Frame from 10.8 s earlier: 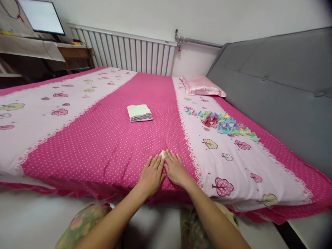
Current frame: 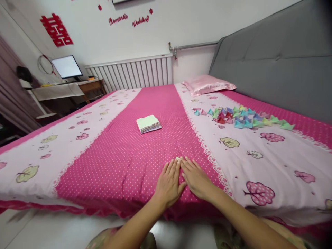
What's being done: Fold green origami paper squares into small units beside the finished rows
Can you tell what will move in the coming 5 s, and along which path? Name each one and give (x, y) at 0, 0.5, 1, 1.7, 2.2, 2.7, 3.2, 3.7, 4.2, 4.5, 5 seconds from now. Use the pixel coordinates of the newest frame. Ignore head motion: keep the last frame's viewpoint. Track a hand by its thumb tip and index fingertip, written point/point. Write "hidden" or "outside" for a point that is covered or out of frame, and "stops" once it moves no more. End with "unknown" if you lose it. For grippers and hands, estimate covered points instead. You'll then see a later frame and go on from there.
left hand: (186, 182)/(181, 163) (187, 181)/(179, 164) (187, 182)/(177, 165) (185, 180)/(173, 162) (174, 170)/(172, 157) (177, 167)/(175, 157) (179, 165)/(177, 160) (176, 164)/(176, 161) (177, 165)/(178, 165) (176, 164)/(177, 166) (176, 163)/(179, 165)
right hand: (183, 173)/(178, 162) (182, 172)/(178, 160) (180, 168)/(177, 156) (182, 167)/(183, 157) (182, 165)/(179, 150) (181, 165)/(180, 157) (181, 163)/(179, 159) (180, 162)/(181, 163) (180, 162)/(180, 159) stops

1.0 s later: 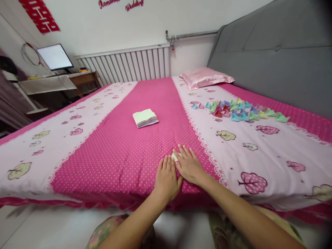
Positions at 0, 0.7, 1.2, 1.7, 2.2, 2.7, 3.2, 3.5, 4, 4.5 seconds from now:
left hand: (183, 175)/(174, 159) (182, 173)/(169, 156) (171, 164)/(169, 151) (174, 161)/(172, 151) (176, 159)/(174, 154) (172, 158)/(172, 155) (174, 159)/(175, 158) (173, 157)/(174, 159) (173, 156)/(175, 158) (174, 157)/(176, 157)
right hand: (177, 162)/(174, 150) (179, 160)/(180, 150) (178, 158)/(176, 144) (178, 158)/(176, 151) (177, 156)/(176, 153) stops

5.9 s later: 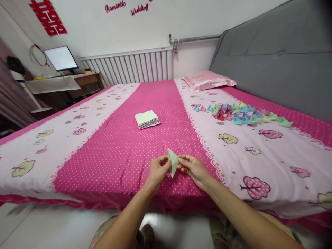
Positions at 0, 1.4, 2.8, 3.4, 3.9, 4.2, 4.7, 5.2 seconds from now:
light green folded origami paper: (173, 162) (176, 164) (179, 164) (180, 165) (174, 160) (174, 158) (174, 167) (173, 167)
left hand: (175, 160)/(176, 158) (176, 165)/(178, 153) (183, 170)/(182, 170) (186, 173)/(183, 176) (181, 167)/(179, 168) (179, 164)/(177, 165) (175, 162)/(175, 162) (174, 161)/(175, 163)
right hand: (178, 160)/(177, 159) (180, 163)/(174, 157) (179, 158)/(181, 163) (181, 155)/(183, 163) (178, 159)/(176, 158) (178, 160)/(178, 162) (176, 168)/(178, 168) (175, 168)/(176, 170)

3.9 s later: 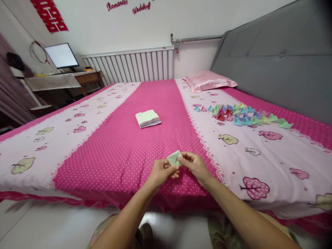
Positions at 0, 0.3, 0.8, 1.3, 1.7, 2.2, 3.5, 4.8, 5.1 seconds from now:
light green folded origami paper: (175, 159) (175, 157) (174, 166) (174, 167) (175, 164) (170, 163) (173, 169) (179, 168) (177, 163)
left hand: (182, 167)/(179, 168) (179, 163)/(178, 164) (176, 161)/(176, 161) (175, 160)/(175, 162) (174, 159)/(175, 162) (169, 156)/(169, 159) (174, 161)/(174, 165) (180, 168)/(179, 165) (177, 161)/(173, 154)
right hand: (179, 158)/(177, 157) (179, 159)/(178, 161) (176, 167)/(178, 167) (175, 167)/(176, 169) (174, 168)/(174, 169) (179, 169)/(174, 156) (177, 171)/(172, 167) (176, 164)/(181, 161) (179, 159)/(181, 159)

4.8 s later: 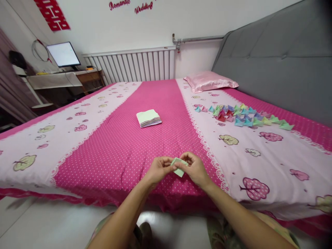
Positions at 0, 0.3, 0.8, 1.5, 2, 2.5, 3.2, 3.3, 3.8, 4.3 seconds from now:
light green folded origami paper: (179, 167) (177, 162) (177, 160) (178, 165) (181, 167) (180, 170) (175, 163) (175, 163) (175, 162) (181, 157)
left hand: (180, 168)/(179, 164) (177, 161)/(173, 154) (174, 159)/(174, 151) (176, 160)/(178, 156) (178, 161)/(178, 154) (180, 163)/(180, 173) (175, 158)/(178, 166) (175, 157)/(179, 165) (174, 156)/(179, 164) (172, 157)/(176, 162)
right hand: (176, 163)/(181, 160) (180, 159)/(181, 158) (180, 157)/(179, 155) (179, 159)/(178, 160) (180, 157)/(181, 162) (179, 159)/(179, 164) (178, 159)/(178, 165) (179, 158)/(178, 164) (178, 160)/(179, 163) (182, 157)/(184, 156)

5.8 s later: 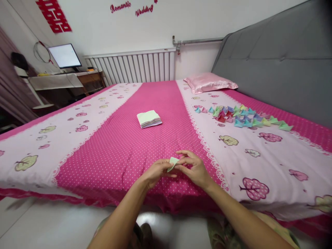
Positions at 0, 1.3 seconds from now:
left hand: (176, 165)/(180, 166) (175, 156)/(176, 161)

